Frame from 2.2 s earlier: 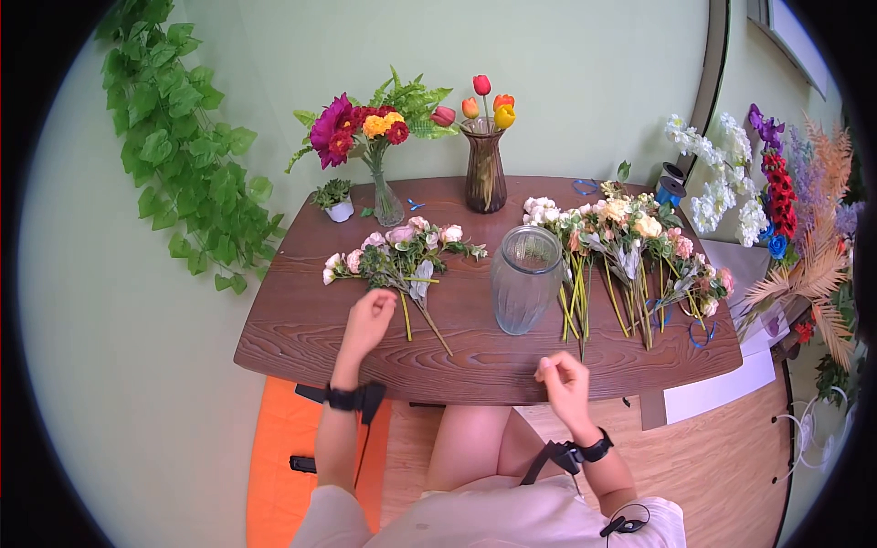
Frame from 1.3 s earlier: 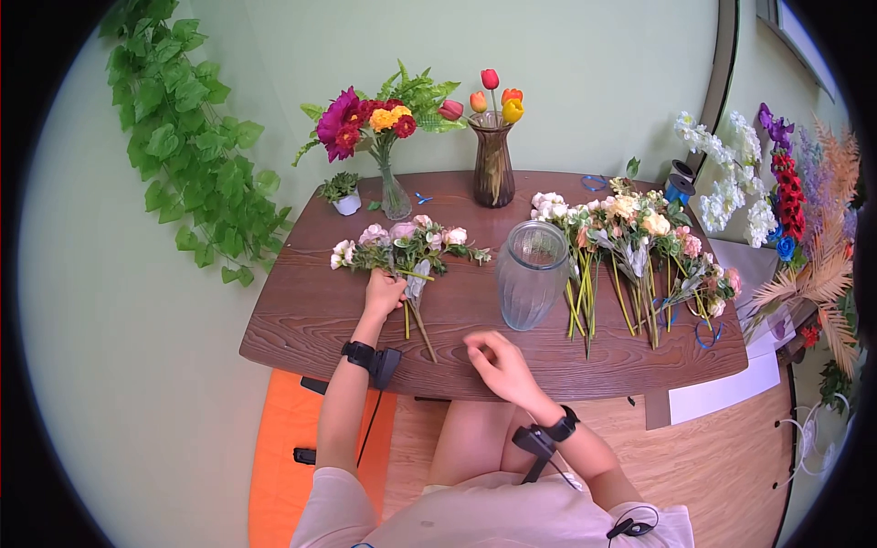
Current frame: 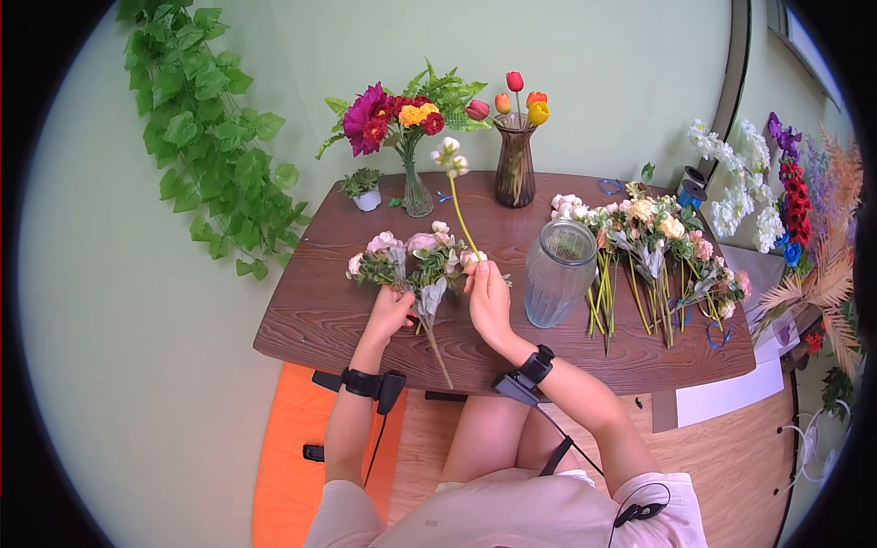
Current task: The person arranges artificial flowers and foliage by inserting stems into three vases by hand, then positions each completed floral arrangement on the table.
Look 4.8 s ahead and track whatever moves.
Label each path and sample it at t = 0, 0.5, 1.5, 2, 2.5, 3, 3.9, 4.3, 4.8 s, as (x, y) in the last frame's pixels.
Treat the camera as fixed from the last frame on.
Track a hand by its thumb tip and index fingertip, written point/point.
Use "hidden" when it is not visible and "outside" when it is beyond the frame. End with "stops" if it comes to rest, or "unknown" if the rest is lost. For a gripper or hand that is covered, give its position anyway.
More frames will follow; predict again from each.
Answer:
pink and mauve rose bouquet: (418, 267) (405, 248) (422, 138) (567, 70) (583, 132) (566, 185) (562, 216) (575, 209) (564, 207)
white bud sprig with yellow-green stem: (455, 199) (491, 255) (508, 319) stops
left hand: (414, 292)/(411, 288) (392, 269)/(390, 268) (389, 195)/(394, 184) (541, 115)/(534, 106) (554, 164)/(552, 187) (543, 214)/(543, 218) (565, 278)/(549, 240) (597, 258)/(579, 204) (551, 233)/(546, 205)
right hand: (485, 264)/(472, 273) (494, 312)/(483, 312) (504, 355)/(490, 349) (633, 163)/(638, 124) (627, 166)/(635, 142) (597, 206)/(599, 211) (582, 230)/(586, 213) (580, 227)/(583, 207) (591, 238)/(586, 213)

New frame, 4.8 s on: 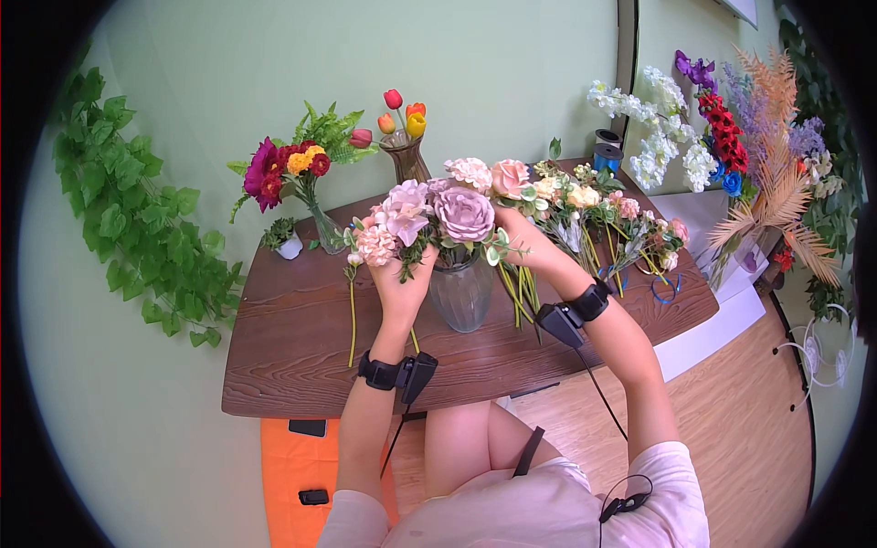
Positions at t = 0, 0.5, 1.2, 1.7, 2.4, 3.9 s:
peach and cream rose bouquet: (566, 215) (568, 212) (588, 184) (625, 206) (620, 210) (482, 231)
left hand: (428, 246)/(414, 220) (431, 251)/(387, 220) (437, 302)/(393, 275) (455, 330)/(438, 316) (453, 261)/(432, 237) (442, 241)/(425, 217)
right hand: (472, 239)/(466, 214) (563, 244)/(573, 239) (587, 225)/(589, 235) (608, 242)/(603, 255) (608, 264)/(603, 268) (507, 255)/(514, 248)

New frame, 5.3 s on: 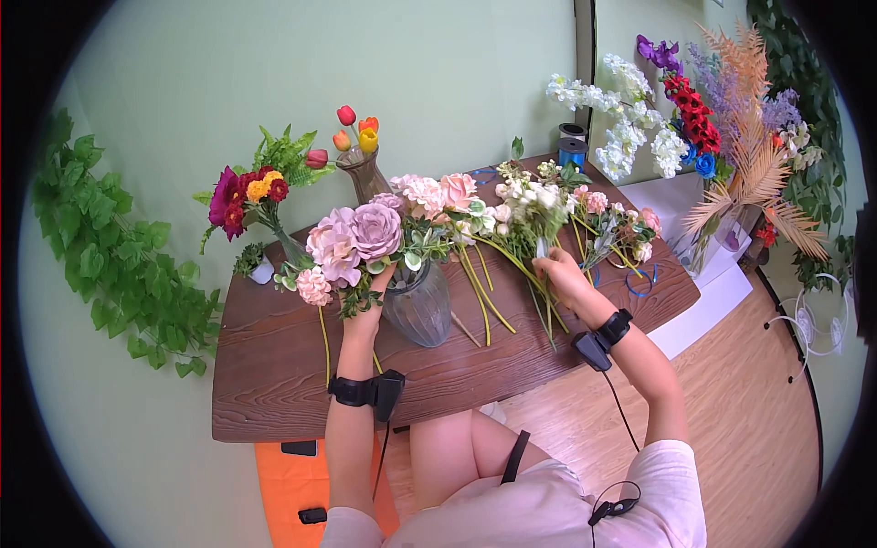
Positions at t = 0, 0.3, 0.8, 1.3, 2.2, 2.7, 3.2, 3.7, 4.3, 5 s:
pink and mauve rose bouquet: (381, 232) (391, 245) (401, 259) stops
white bud bouquet with foliage and tag: (537, 219) (556, 234) (571, 244) (538, 229) (527, 233) (529, 232) (521, 235) (550, 243) (574, 267) (604, 279)
white rosebud with dark green stem: hidden hidden (564, 290) (541, 291) (514, 293) (503, 292) (511, 283) (505, 284) (503, 278) (510, 282)
white bud sprig with yellow-green stem: (510, 256) (519, 271) (547, 284) (539, 285) (538, 285) (537, 308) stops
left hand: (394, 263)/(372, 237) (395, 275)/(376, 253) (416, 360)/(404, 356) (543, 313)/(522, 310) (497, 299)/(492, 287) (496, 298)/(492, 287) (513, 297)/(515, 288) (496, 288)/(509, 292) (497, 285)/(510, 292) (508, 300)/(522, 307)
right hand: (535, 256)/(534, 253) (556, 265)/(549, 273) (582, 266)/(570, 275) (538, 260)/(523, 271) (544, 306)/(549, 304) (523, 289)/(511, 288) (514, 288)/(509, 297) (533, 293)/(529, 294) (527, 312)/(514, 311) (552, 261)/(543, 265)

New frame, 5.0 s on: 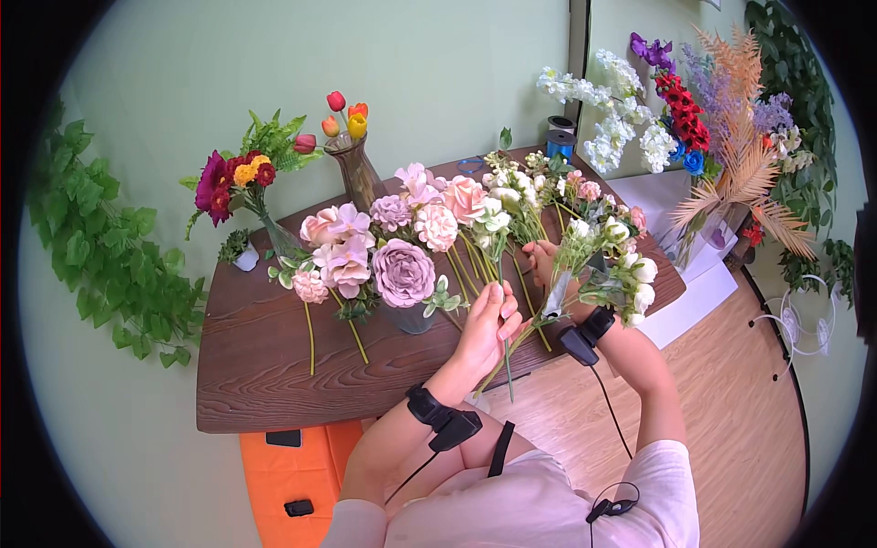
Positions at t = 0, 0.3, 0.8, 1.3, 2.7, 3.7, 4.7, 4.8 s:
white bud bouquet with foliage and tag: (592, 264) (595, 275) (578, 267) (567, 263) (520, 251) (514, 261) stops
single white rosebud with broad leaf: hidden hidden hidden hidden (542, 274) (397, 402) (382, 396) (383, 395)
white rosebud with dark green stem: (497, 267) (500, 272) (485, 269) (477, 269) (483, 276) hidden hidden hidden
left hand: (495, 285)/(510, 292) (494, 292)/(509, 299) (484, 290)/(499, 297) (478, 288)/(493, 293) (473, 308)/(475, 297) (370, 407)/(370, 391) (377, 401)/(362, 384) (377, 402)/(362, 384)
right hand: (539, 249)/(530, 253) (545, 223)/(537, 227) (547, 227)/(536, 216) (553, 235)/(527, 235) (554, 304)/(537, 295) (438, 407)/(428, 406) (403, 400)/(400, 402) (403, 400)/(400, 402)

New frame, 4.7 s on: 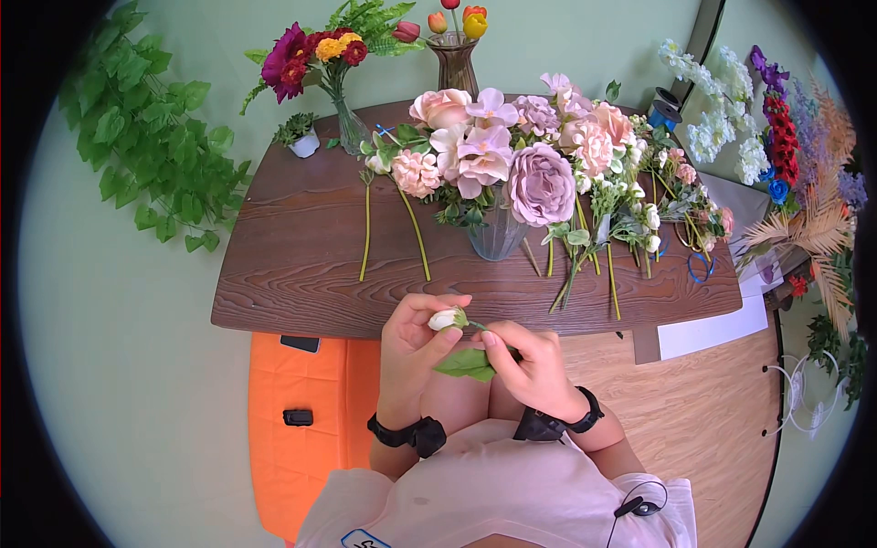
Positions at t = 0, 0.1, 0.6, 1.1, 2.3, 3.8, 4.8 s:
pink and mauve rose bouquet: (510, 155) (510, 155) (510, 155) (510, 155) (510, 155) (512, 144) (463, 136)
single white rosebud with broad leaf: (466, 326) (467, 326) (471, 325) (476, 322) (484, 344) (735, 219) (762, 126)
left hand: (459, 332)/(445, 307) (459, 333)/(445, 307) (463, 333)/(451, 311) (464, 329)/(462, 312) (453, 314)/(477, 326) (503, 185)/(444, 140) (502, 208)/(490, 180)
right hand: (489, 337)/(483, 337) (489, 337)/(483, 337) (490, 336)/(485, 335) (489, 334)/(487, 328) (496, 344)/(478, 352) (683, 261)/(658, 258) (686, 134)/(656, 123)

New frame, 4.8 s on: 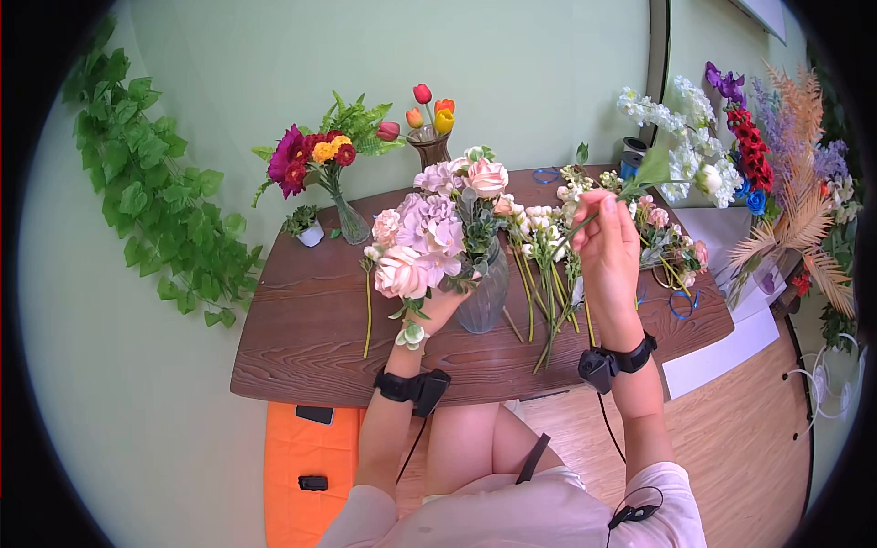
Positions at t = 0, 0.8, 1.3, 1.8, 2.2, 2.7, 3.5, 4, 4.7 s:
pink and mauve rose bouquet: (438, 229) (426, 201) (422, 204) (426, 202) (438, 203) stops
white bud bouquet with foliage and tag: (573, 271) (573, 271) (573, 271) (573, 271) (573, 271) (573, 271) (596, 237) (580, 249) (597, 234)
single white rosebud with broad leaf: (651, 178) (543, 174) (515, 232) (441, 219) (420, 234) (420, 234) (420, 234) (420, 234) (408, 244)
left hand: (474, 288)/(463, 265) (455, 223)/(443, 208) (462, 235)/(448, 220) (471, 251)/(453, 219) (467, 238)/(459, 232) (467, 237)/(459, 233) (466, 239)/(459, 236) (465, 240)/(459, 234) (467, 254)/(465, 253)
right hand: (607, 199)/(580, 197) (500, 210)/(495, 223) (489, 232)/(488, 224) (469, 239)/(477, 233) (502, 249)/(505, 239) (572, 297)/(572, 289) (593, 277)/(600, 271) (578, 282)/(570, 290) (563, 292)/(565, 279)

